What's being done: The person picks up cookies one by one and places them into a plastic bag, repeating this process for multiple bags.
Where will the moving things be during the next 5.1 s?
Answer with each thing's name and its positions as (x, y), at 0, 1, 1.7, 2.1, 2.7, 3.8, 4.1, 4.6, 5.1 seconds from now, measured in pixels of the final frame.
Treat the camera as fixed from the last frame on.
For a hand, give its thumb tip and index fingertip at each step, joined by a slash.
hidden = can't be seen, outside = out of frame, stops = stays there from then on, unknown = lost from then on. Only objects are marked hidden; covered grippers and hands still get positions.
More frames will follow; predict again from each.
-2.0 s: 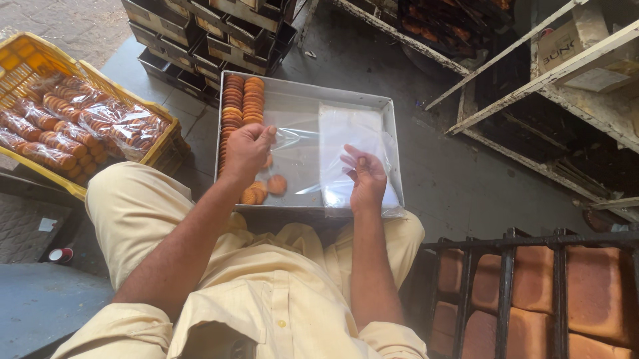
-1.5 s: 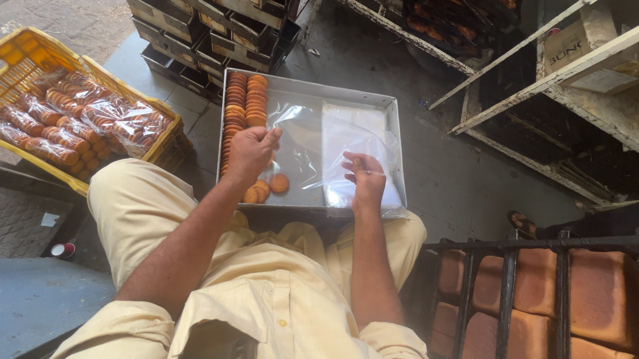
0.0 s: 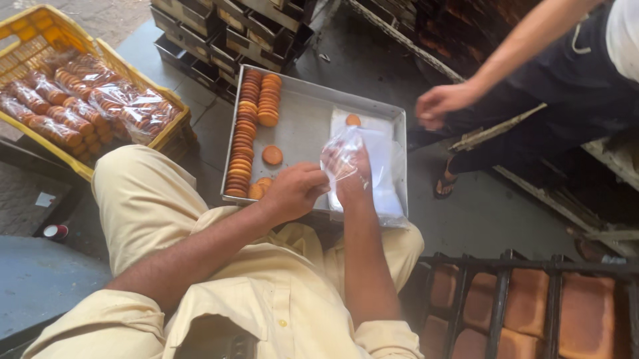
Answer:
clear plastic bag: (342, 160) (233, 121) (230, 106) (238, 109) (234, 110) (257, 84) (287, 84) (294, 94) (289, 81)
stack of round cookies: (261, 186) (261, 186) (268, 184) (260, 185) (269, 161) (273, 135) (297, 146) (294, 156) (301, 161)
left hand: (325, 191)/(323, 188) (206, 101)/(208, 98) (188, 90)/(190, 92) (198, 95)/(199, 96) (193, 95)/(195, 97) (223, 61)/(225, 64) (261, 55)/(263, 58) (266, 65)/(268, 62) (258, 51)/(259, 54)
right hand: (347, 144)/(339, 134) (305, 163)/(301, 150) (277, 174)/(283, 169) (255, 194)/(262, 174) (269, 173)/(269, 148) (270, 151)/(275, 116) (289, 164)/(300, 128) (287, 166)/(301, 133) (296, 175)/(305, 138)

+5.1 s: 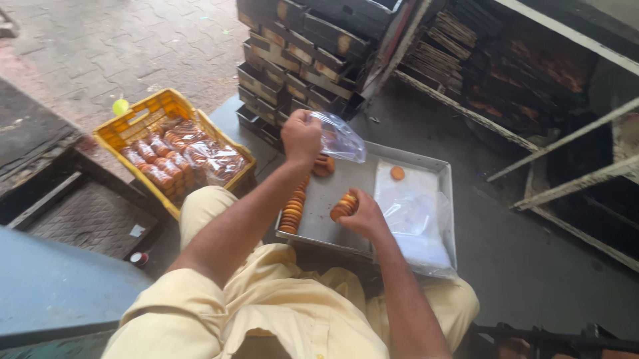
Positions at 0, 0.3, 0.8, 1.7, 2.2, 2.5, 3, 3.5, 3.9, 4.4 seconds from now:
clear plastic bag: (337, 138) (341, 148) (337, 140) (352, 199) (350, 198) (332, 185) (292, 137) (307, 136) (329, 150) (339, 160)
stack of round cookies: (344, 206) (361, 182) (367, 180) (344, 200) (345, 200) (325, 188) (267, 151) (292, 152) (307, 166) (315, 175)
stack of round cookies: (324, 143) (324, 143) (324, 143) (324, 143) (324, 143) (324, 141) (324, 139) (324, 157) (348, 180) (351, 214)
left hand: (314, 115)/(315, 117) (330, 129)/(328, 130) (364, 168)/(362, 165) (372, 171)/(374, 167) (365, 173)/(370, 169) (341, 159)/(339, 155) (283, 115)/(288, 108) (299, 114)/(302, 110) (323, 126)/(323, 124) (338, 134)/(336, 131)
right hand: (339, 219)/(350, 187) (377, 202)/(364, 163) (348, 186)/(365, 170) (342, 177)/(339, 166) (341, 181)/(334, 173) (342, 189)/(328, 185) (316, 183)/(323, 144) (313, 172)/(314, 149) (343, 184)/(344, 166) (345, 224)/(353, 206)

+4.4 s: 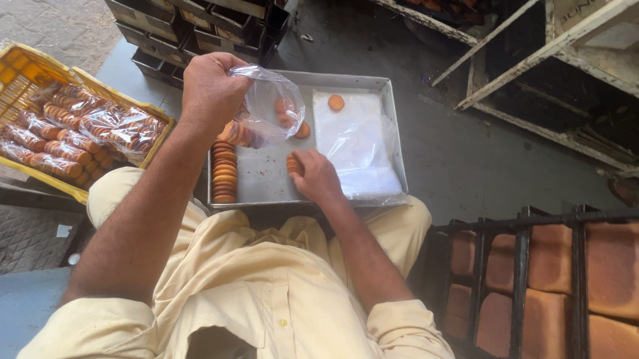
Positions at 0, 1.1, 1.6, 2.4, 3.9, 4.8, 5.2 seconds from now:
clear plastic bag: (263, 108) (256, 111) (265, 121) (280, 147) (235, 111) (216, 129) (225, 133)
stack of round cookies: (239, 134) (231, 138) (245, 146) hidden (208, 152) (201, 168) (210, 171)
stack of round cookies: (296, 165) (282, 136) (293, 160) hidden (227, 120) hidden hidden
stack of round cookies: (224, 175) (224, 175) (224, 175) (224, 175) (224, 175) (248, 177) (254, 171)
left hand: (252, 75)/(249, 71) (240, 82)/(241, 77) (252, 91)/(252, 92) (289, 129)/(285, 127) (206, 84)/(212, 80) (182, 100)/(185, 95) (191, 105)/(194, 98)
right hand: (293, 176)/(296, 154) (274, 144)/(275, 125) (291, 173)/(299, 146) (279, 154)/(284, 139) (286, 131)/(282, 123) (247, 189)/(246, 159) (257, 184)/(256, 154)

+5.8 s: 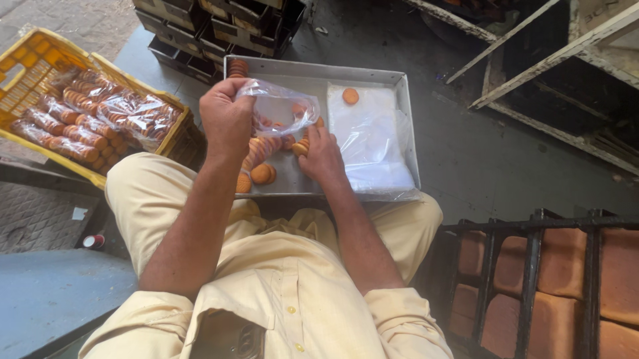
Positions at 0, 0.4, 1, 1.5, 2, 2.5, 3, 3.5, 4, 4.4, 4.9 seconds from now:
clear plastic bag: (276, 116) (282, 120) (277, 118) (282, 121) (298, 128) (324, 121) (316, 101) (302, 50) (277, 31) (271, 26) (277, 29)
stack of round cookies: (258, 151) (269, 149) (266, 148) (265, 151) (284, 157) (315, 142) (283, 137) (277, 85) (263, 66) stops
stack of round cookies: (302, 147) (308, 145) (316, 145) (333, 123) (310, 129) (336, 114) (333, 101) hidden hidden hidden hidden
left hand: (254, 88)/(258, 86) (257, 92)/(259, 89) (255, 94)/(256, 89) (265, 94)/(267, 93) (306, 113)/(310, 100) (306, 141)/(303, 129) (299, 125)/(312, 112) (302, 47)/(300, 40) (284, 13)/(278, 11) (273, 15)/(270, 10) (273, 16)/(272, 13)
right hand: (303, 156)/(310, 127) (305, 152)/(314, 125) (313, 159)/(318, 130) (328, 137)/(338, 112) (301, 132)/(312, 122) (327, 123)/(343, 111) (316, 103)/(334, 88) (182, 327)/(192, 305) outside (169, 340)/(179, 321) outside

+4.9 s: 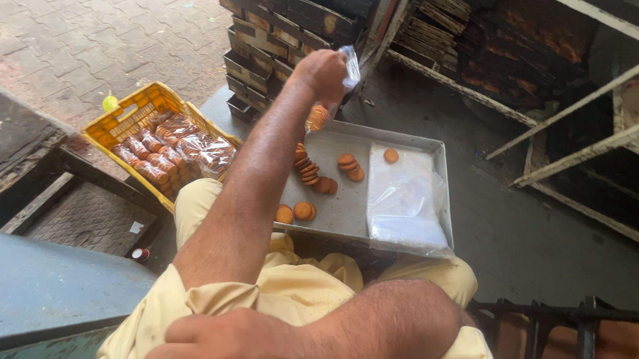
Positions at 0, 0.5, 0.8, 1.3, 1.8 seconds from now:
clear plastic bag: (334, 90) (326, 105) (328, 125) (330, 138) (330, 153)
stack of round cookies: (316, 118) (305, 128) (300, 150) (298, 167) (305, 183)
stack of round cookies: hidden hidden (334, 128) (336, 138) (336, 152)
small stack of round cookies: (350, 167) (350, 167) (350, 158) (360, 151) (383, 158)
left hand: (332, 80)/(332, 77) (328, 100)/(326, 92) (328, 131)/(328, 123) (321, 152)/(326, 143) (320, 162)/(328, 157)
right hand: outside (336, 183)/(331, 175) (357, 182)/(340, 162) (362, 154)/(367, 143) (383, 165)/(392, 152)

